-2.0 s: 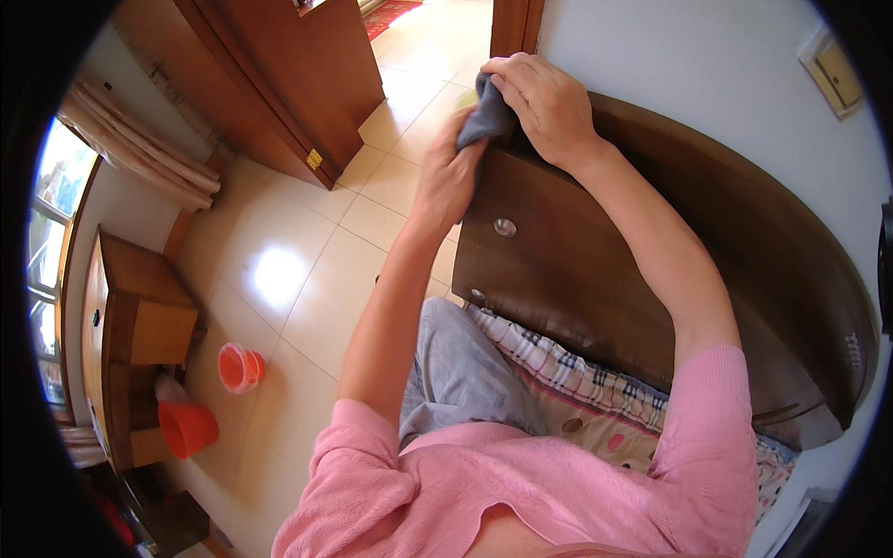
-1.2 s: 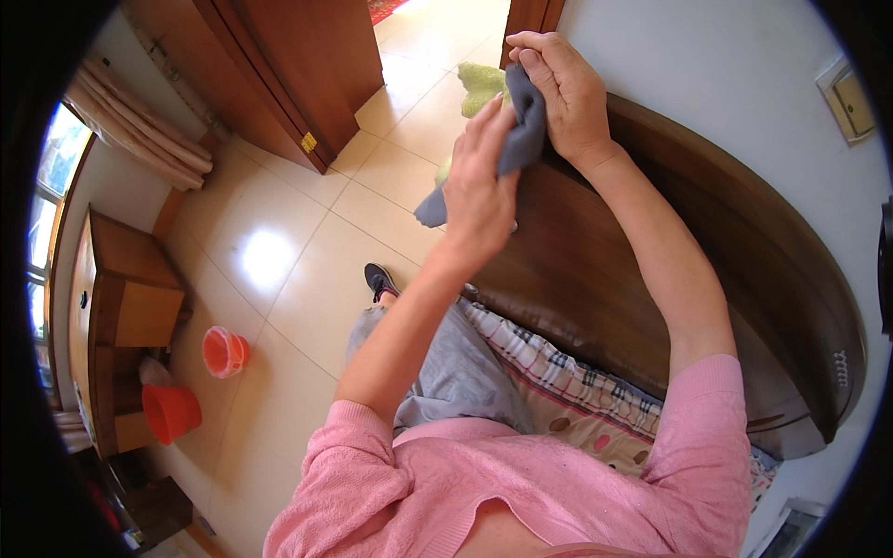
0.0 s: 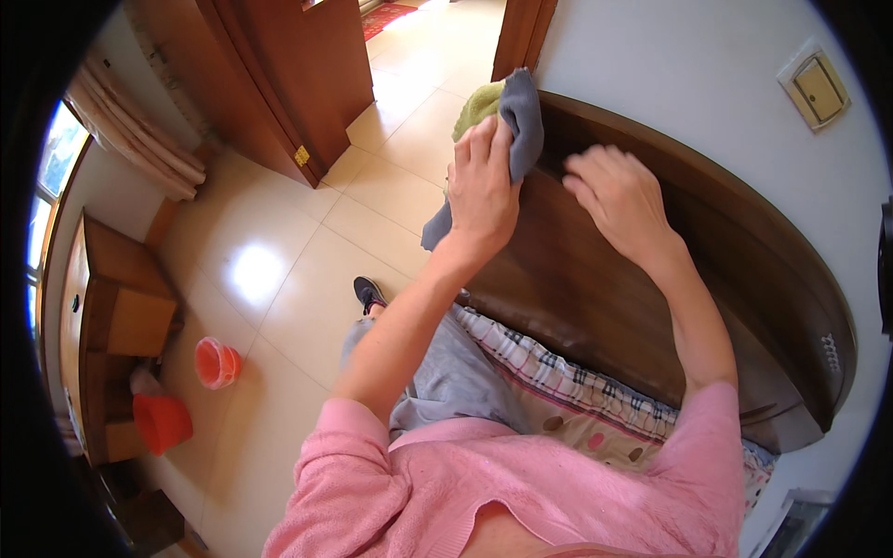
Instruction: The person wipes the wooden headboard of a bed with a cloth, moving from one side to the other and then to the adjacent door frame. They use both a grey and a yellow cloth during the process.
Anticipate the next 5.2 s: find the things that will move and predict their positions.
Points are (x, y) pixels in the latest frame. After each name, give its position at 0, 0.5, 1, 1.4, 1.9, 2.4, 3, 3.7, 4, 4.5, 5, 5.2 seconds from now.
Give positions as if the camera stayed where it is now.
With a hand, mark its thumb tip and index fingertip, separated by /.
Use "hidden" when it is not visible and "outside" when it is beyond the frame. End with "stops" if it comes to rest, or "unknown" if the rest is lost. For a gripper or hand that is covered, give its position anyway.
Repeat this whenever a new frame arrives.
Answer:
grey and yellow cleaning cloth: (511, 119) (474, 135) (510, 82) (456, 224) (495, 164) (474, 164) (440, 230) (427, 261) (433, 300) (377, 264) (520, 176) (504, 195)
left hand: (508, 166)/(506, 120) (488, 170)/(474, 151) (514, 100)/(518, 102) (454, 220)/(467, 237) (528, 231)/(508, 191) (496, 183)/(479, 162) (416, 218)/(442, 219) (454, 342)/(449, 292) (410, 333)/(404, 315) (334, 236)/(360, 223) (505, 180)/(485, 153) (477, 196)/(477, 179)
right hand: (576, 181)/(580, 163) (590, 221)/(621, 219) (589, 219)/(618, 212) (592, 220)/(616, 210) (598, 218)/(619, 207) (597, 216)/(618, 205) (597, 218)/(616, 204) (452, 271)/(446, 269) (445, 288)/(432, 276) (605, 224)/(612, 181) (608, 227)/(622, 207) (607, 227)/(622, 207)

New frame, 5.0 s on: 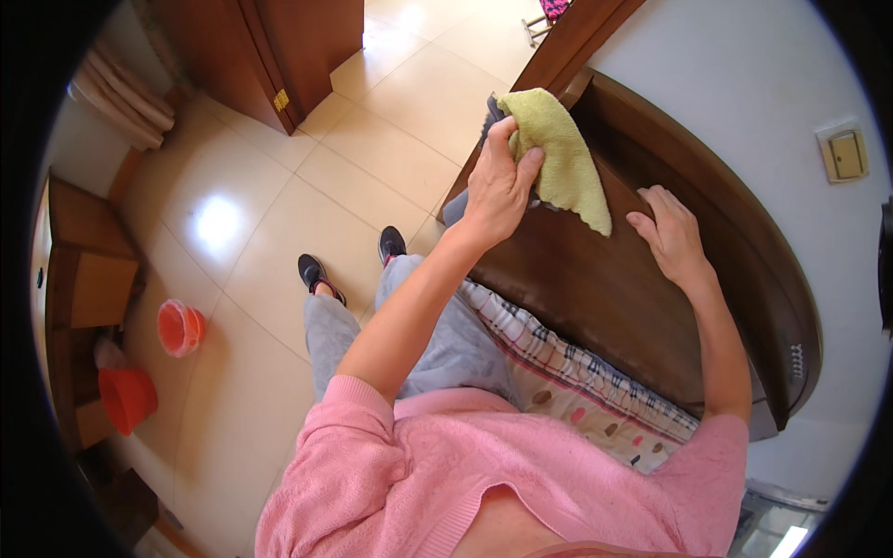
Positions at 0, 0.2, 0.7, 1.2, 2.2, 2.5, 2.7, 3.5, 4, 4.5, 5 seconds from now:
grey and yellow cleaning cloth: (553, 151) (527, 167) (537, 142) (519, 104) (474, 183) (464, 198) (484, 196) (490, 180) (490, 205) (479, 203) (536, 52)
left hand: (537, 153)/(517, 120) (499, 163)/(498, 145) (520, 121)/(533, 112) (523, 112)/(529, 109) (489, 176)/(490, 173) (481, 195)/(483, 195) (491, 208)/(496, 216) (498, 210)/(497, 174) (507, 220)/(503, 193) (493, 218)/(493, 187) (563, 77)/(539, 24)
right hand: (631, 214)/(643, 196) (630, 215)/(643, 197) (630, 215)/(643, 197) (632, 217)/(643, 198) (640, 227)/(652, 205) (642, 233)/(656, 212) (645, 233)/(659, 214) (640, 223)/(650, 201) (640, 234)/(648, 204) (633, 241)/(641, 211) (608, 226)/(610, 157)

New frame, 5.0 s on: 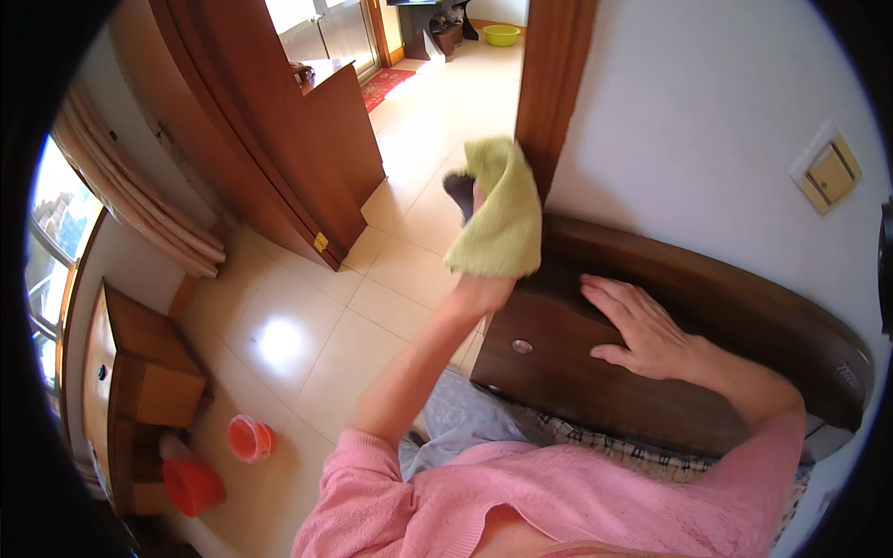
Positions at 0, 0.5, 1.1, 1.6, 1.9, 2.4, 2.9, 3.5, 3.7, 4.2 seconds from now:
grey and yellow cleaning cloth: (500, 212) (509, 54) (502, 67) (500, 248) (509, 210) (500, 255) (545, 188) (560, 158) (548, 161) (564, 153)
left hand: (527, 230)/(497, 179) outside (517, 62)/(504, 30) (509, 246)/(489, 221) (518, 212)/(501, 187) (508, 251)/(490, 238) (529, 171)/(505, 152) (547, 131)/(510, 113) (543, 144)/(508, 122) (553, 137)/(509, 112)
right hand: (599, 351)/(587, 290) (576, 350)/(550, 295) stops

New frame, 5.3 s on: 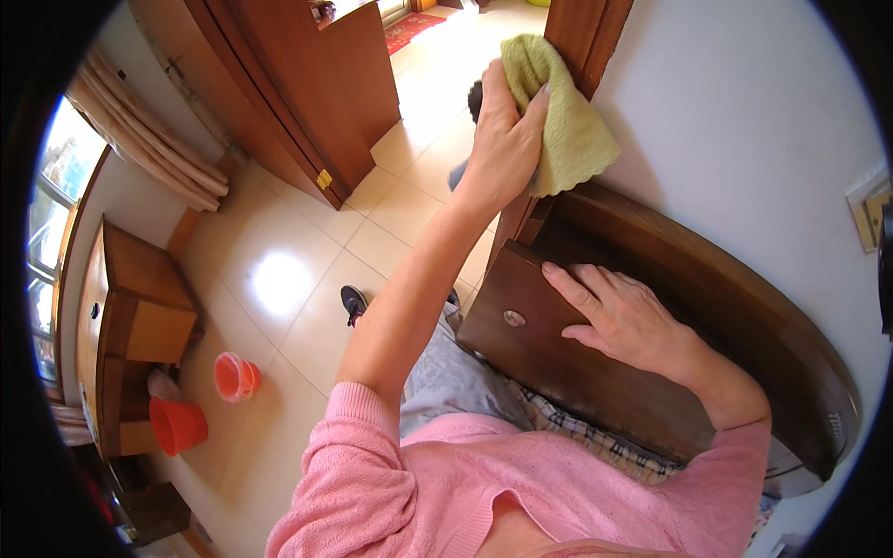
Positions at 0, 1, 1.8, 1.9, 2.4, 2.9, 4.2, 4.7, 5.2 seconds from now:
grey and yellow cleaning cloth: (558, 117) (505, 198) (505, 233) (501, 241) (502, 237) (491, 251) (362, 332) (369, 347) (349, 338)
left hand: (543, 95)/(528, 75) (506, 181)/(502, 164) (514, 223)/(501, 202) (508, 233)/(495, 214) (509, 234)/(499, 207) (487, 236)/(488, 223) (315, 337)/(330, 337) (301, 333)/(355, 334) (274, 337)/(286, 310)
right hand: (575, 332)/(550, 266) (578, 334)/(551, 268) (576, 335)/(548, 267) (576, 335)/(547, 267) (576, 337)/(546, 269) (578, 339)/(549, 271) (365, 318)/(348, 304) (370, 343)/(349, 326) (387, 298)/(381, 291)

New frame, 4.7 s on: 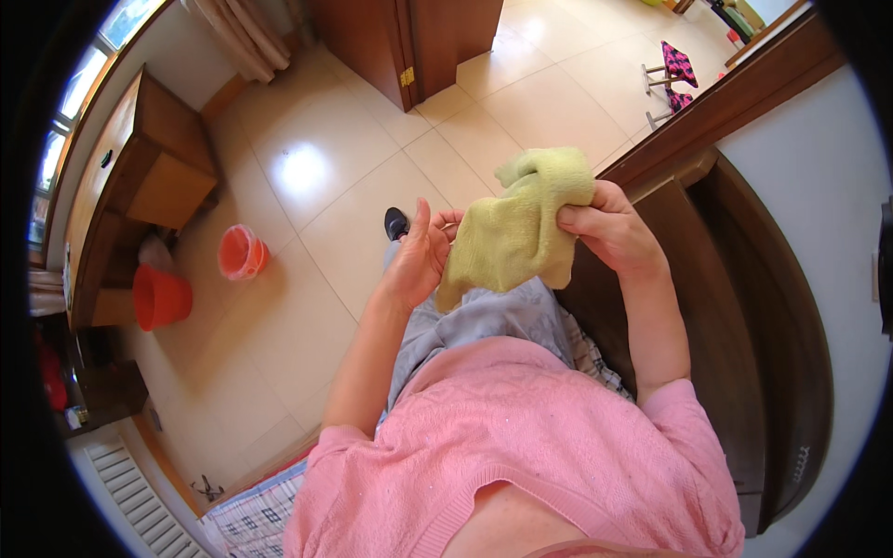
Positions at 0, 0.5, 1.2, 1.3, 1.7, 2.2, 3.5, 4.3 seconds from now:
grey and yellow cleaning cloth: (516, 227) (494, 213) (475, 170) (481, 167) (478, 183) (469, 177) (545, 136) (640, 167)
left hand: (415, 198)/(471, 218) (389, 191)/(404, 169) (364, 182)/(357, 148) (359, 180)/(363, 155) (380, 164)/(389, 168) (461, 179)/(457, 170) (537, 104)/(533, 105) (631, 183)/(641, 166)
right hand: (560, 215)/(532, 194) (568, 183)/(550, 177) (586, 158)/(591, 156) (594, 156)/(599, 151) (565, 141)/(559, 133) (493, 216)/(486, 178) (672, 235)/(670, 199) (661, 264)/(656, 229)

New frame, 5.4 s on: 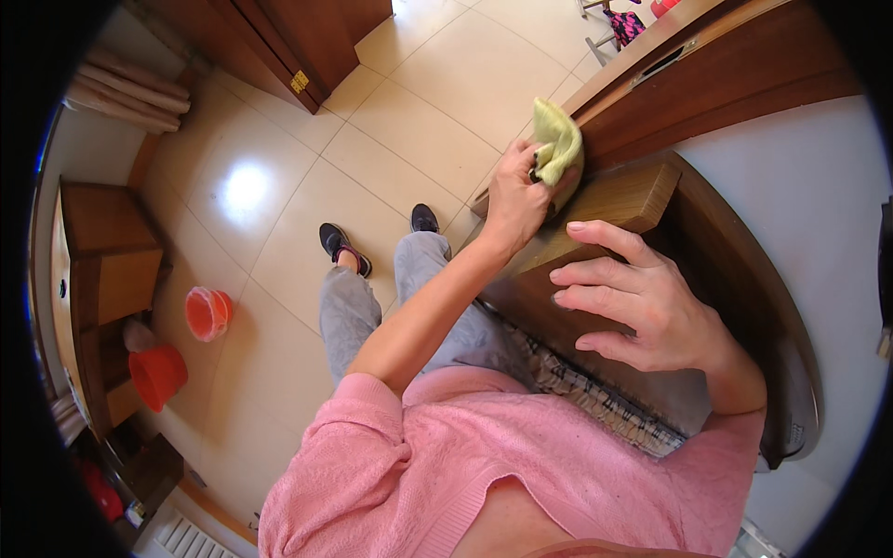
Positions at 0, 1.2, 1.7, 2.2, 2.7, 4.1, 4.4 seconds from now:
grey and yellow cleaning cloth: (557, 146) (536, 173) (496, 218) (507, 221) (564, 238) (170, 190) (165, 194)
left hand: (569, 172)/(566, 156) (543, 198)/(544, 182) (502, 236)/(497, 224) (504, 231)/(503, 219) (552, 255)/(567, 234) (173, 215)/(172, 205) (153, 217)/(161, 203)
right hand: (588, 338)/(577, 302) (586, 311)/(571, 276) (592, 308)/(568, 253) (599, 340)/(563, 285) (620, 332)/(591, 312) (257, 205)/(265, 195) (177, 194)/(182, 199)

